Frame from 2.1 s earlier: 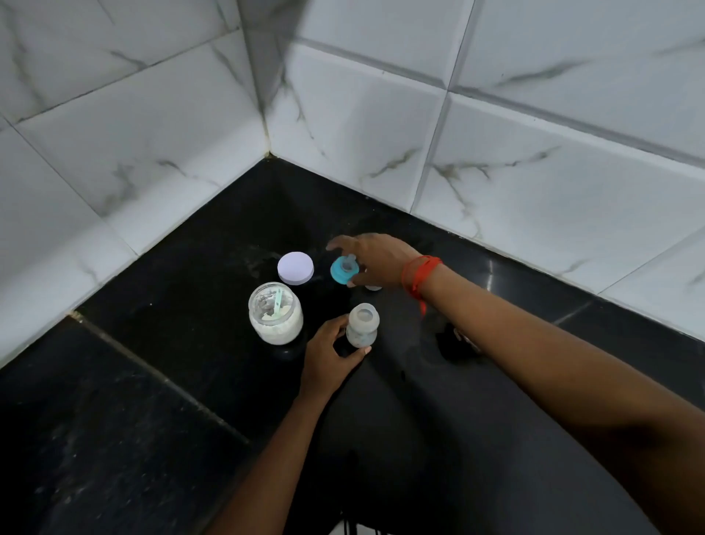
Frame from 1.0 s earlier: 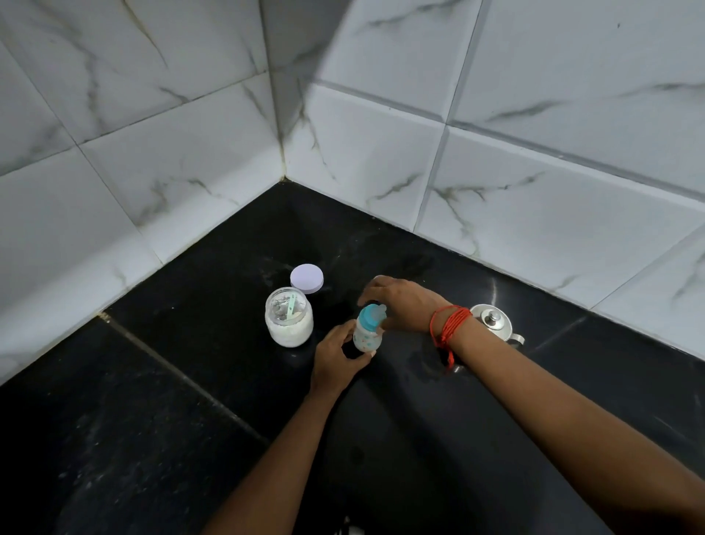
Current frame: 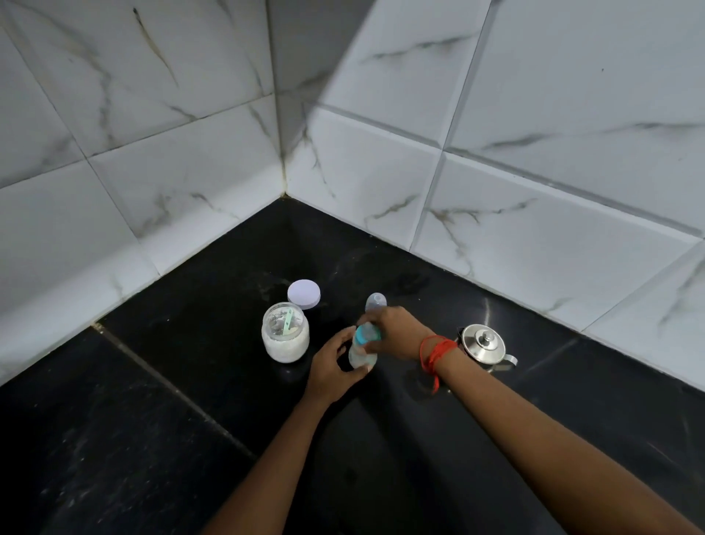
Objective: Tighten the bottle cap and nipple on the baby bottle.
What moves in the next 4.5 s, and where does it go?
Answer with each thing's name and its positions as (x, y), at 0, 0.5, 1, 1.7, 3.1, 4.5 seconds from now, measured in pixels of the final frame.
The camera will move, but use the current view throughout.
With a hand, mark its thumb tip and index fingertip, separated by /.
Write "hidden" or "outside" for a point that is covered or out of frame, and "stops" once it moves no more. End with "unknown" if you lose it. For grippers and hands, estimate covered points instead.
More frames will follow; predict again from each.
clear baby bottle: (362, 353) (357, 356) (360, 356) (352, 352) (347, 349) (370, 329)
blue bottle ring with nipple: (367, 333) (364, 338) (363, 337) (359, 334) (352, 330) (383, 291)
left hand: (367, 367)/(358, 334) (365, 354)/(362, 334) (364, 368)/(367, 335) (366, 364)/(360, 330) (358, 362)/(357, 335) (384, 344)/(370, 321)
right hand: (365, 347)/(359, 326) (354, 348)/(363, 323) (361, 349)/(354, 328) (350, 348)/(351, 316) (339, 343)/(348, 321) (360, 298)/(388, 294)

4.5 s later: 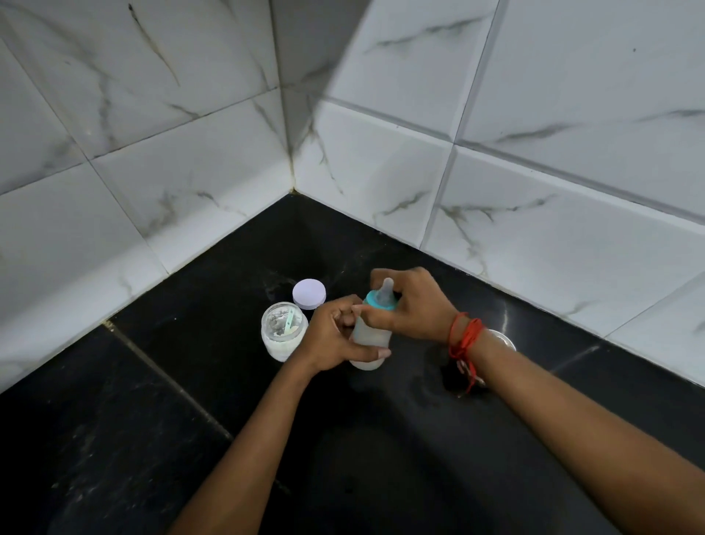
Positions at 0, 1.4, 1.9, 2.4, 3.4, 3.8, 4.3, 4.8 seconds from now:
clear baby bottle: (370, 335) (376, 314) (381, 321) (372, 326) (364, 345) stops
blue bottle ring with nipple: (382, 298) (385, 286) (390, 298) (380, 304) (370, 330) stops
clear dome bottle cap: hidden hidden hidden hidden (378, 308) (381, 299) (367, 328) (369, 324)
left hand: (385, 352)/(371, 327) (392, 323)/(373, 291) (400, 333)/(383, 298) (388, 328)/(359, 330) (383, 351)/(363, 332) (382, 356)/(362, 332) (382, 356)/(363, 335) (375, 367)/(361, 338)
right hand: (358, 305)/(388, 301) (393, 305)/(382, 268) (395, 307)/(380, 270) (368, 320)/(389, 288) (383, 314)/(374, 295) (390, 303)/(374, 280) (373, 334)/(351, 315) (362, 358)/(364, 322)

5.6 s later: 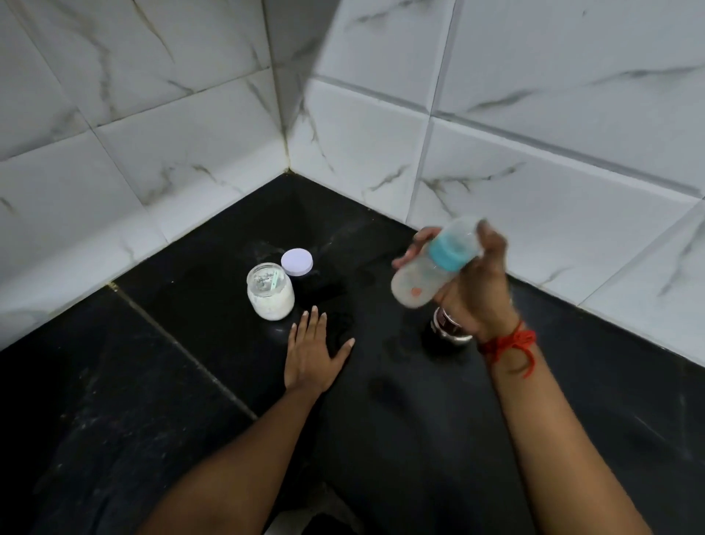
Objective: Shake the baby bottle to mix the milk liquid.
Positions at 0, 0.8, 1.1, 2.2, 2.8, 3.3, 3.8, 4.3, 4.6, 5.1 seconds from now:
clear baby bottle: (422, 279) (411, 268) (391, 282) (419, 271) (374, 317) (405, 271) (448, 260) (396, 290) (378, 327) (395, 298)
blue bottle ring with nipple: (449, 253) (460, 253) (440, 263) (467, 258) (388, 293) (453, 256) (502, 258) (442, 262) (391, 304) (433, 273)
clear dome bottle cap: (464, 235) (484, 248) (463, 254) (490, 257) (396, 274) (476, 247) (523, 260) (466, 248) (401, 285) (457, 256)
right hand: (479, 220)/(423, 241) (458, 253)/(398, 264) (402, 249)/(370, 251) (456, 247)/(414, 266) (416, 250)/(377, 270) (415, 245)/(369, 267) (436, 232)/(414, 238) (474, 233)/(409, 251) (440, 250)/(388, 269) (455, 241)/(400, 257)

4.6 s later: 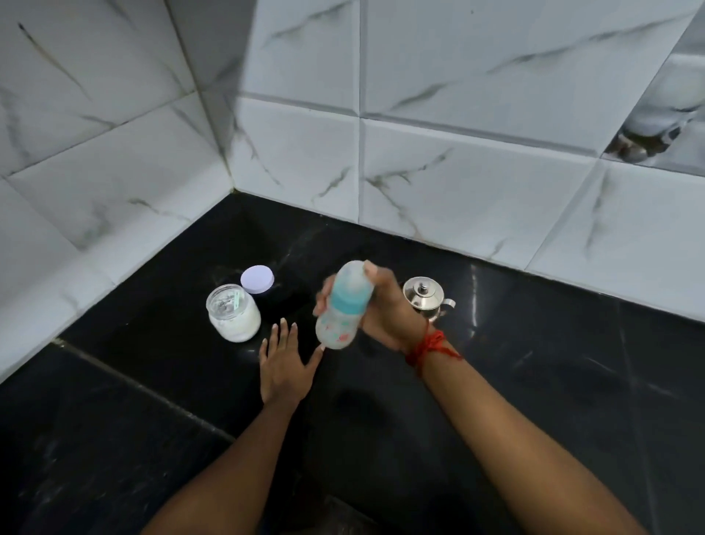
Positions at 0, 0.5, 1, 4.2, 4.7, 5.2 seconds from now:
clear baby bottle: (339, 323) (350, 292) (378, 257) hidden (349, 317) (386, 282)
blue bottle ring with nipple: (348, 299) (380, 261) (424, 236) hidden (376, 286) (430, 255)
clear dome bottle cap: (354, 279) (398, 242) (446, 232) hidden (390, 265) (453, 248)
right hand: (382, 239)/(340, 267) (392, 228)/(348, 253) (417, 222)/(366, 240) unknown

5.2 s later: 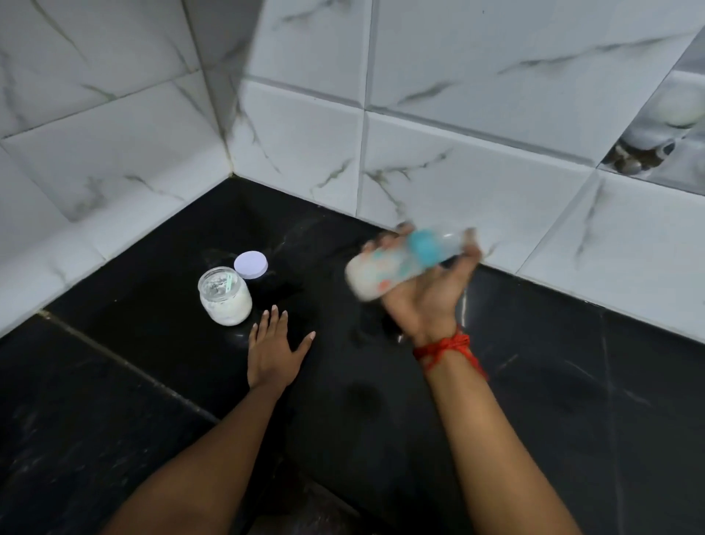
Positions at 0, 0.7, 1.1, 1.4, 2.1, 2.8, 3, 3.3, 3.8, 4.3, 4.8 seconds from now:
clear baby bottle: (380, 271) (366, 295) (345, 310) (344, 308) (349, 324) (350, 309) (363, 294) (353, 326) (363, 318) (365, 307) (364, 331)
blue bottle ring with nipple: (425, 247) (408, 270) (376, 281) (377, 279) (381, 294) (379, 276) (405, 263) (380, 295) (391, 288) (401, 281) (390, 298)
clear dome bottle cap: (448, 242) (427, 257) (392, 261) (393, 261) (398, 274) (394, 255) (426, 246) (392, 275) (404, 269) (418, 264) (402, 278)
right hand: (439, 227)/(383, 241) (440, 240)/(379, 256) (425, 235)/(370, 256) (417, 235)/(355, 259) (451, 260)/(352, 284) (426, 232)/(369, 254) (438, 235)/(376, 254) (422, 252)/(369, 275) (428, 254)/(382, 283) (420, 271)/(381, 304) (420, 263)/(368, 293)

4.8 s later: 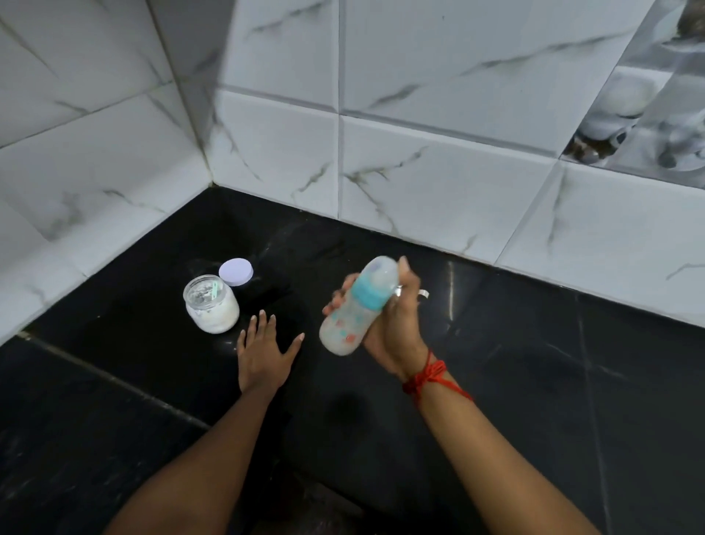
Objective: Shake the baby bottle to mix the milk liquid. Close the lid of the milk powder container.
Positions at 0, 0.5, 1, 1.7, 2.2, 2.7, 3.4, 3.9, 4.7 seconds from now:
clear baby bottle: (348, 324) (335, 322) (311, 283) stops
blue bottle ring with nipple: (371, 291) (346, 284) (312, 264) (322, 273) stops
clear dome bottle cap: (382, 271) (350, 265) (312, 249) (321, 261) stops
round lilac jar lid: (236, 271) (236, 271) (236, 271) (236, 271) (236, 271) (236, 271) (227, 267) (200, 257) (200, 289)
left hand: (297, 333)/(268, 316) (296, 334)/(268, 316) (298, 333)/(268, 315) (298, 332)/(268, 314) (249, 339)/(241, 342) (240, 319)/(202, 297) (237, 324)/(204, 303) stops
right hand: (397, 256)/(350, 288) (325, 321)/(326, 288) (301, 285)/(315, 258) (305, 292)/(327, 265) (306, 275)/(315, 252) (245, 273)/(244, 240) (222, 281)/(228, 256) (199, 271)/(191, 243) (208, 307)/(192, 275)

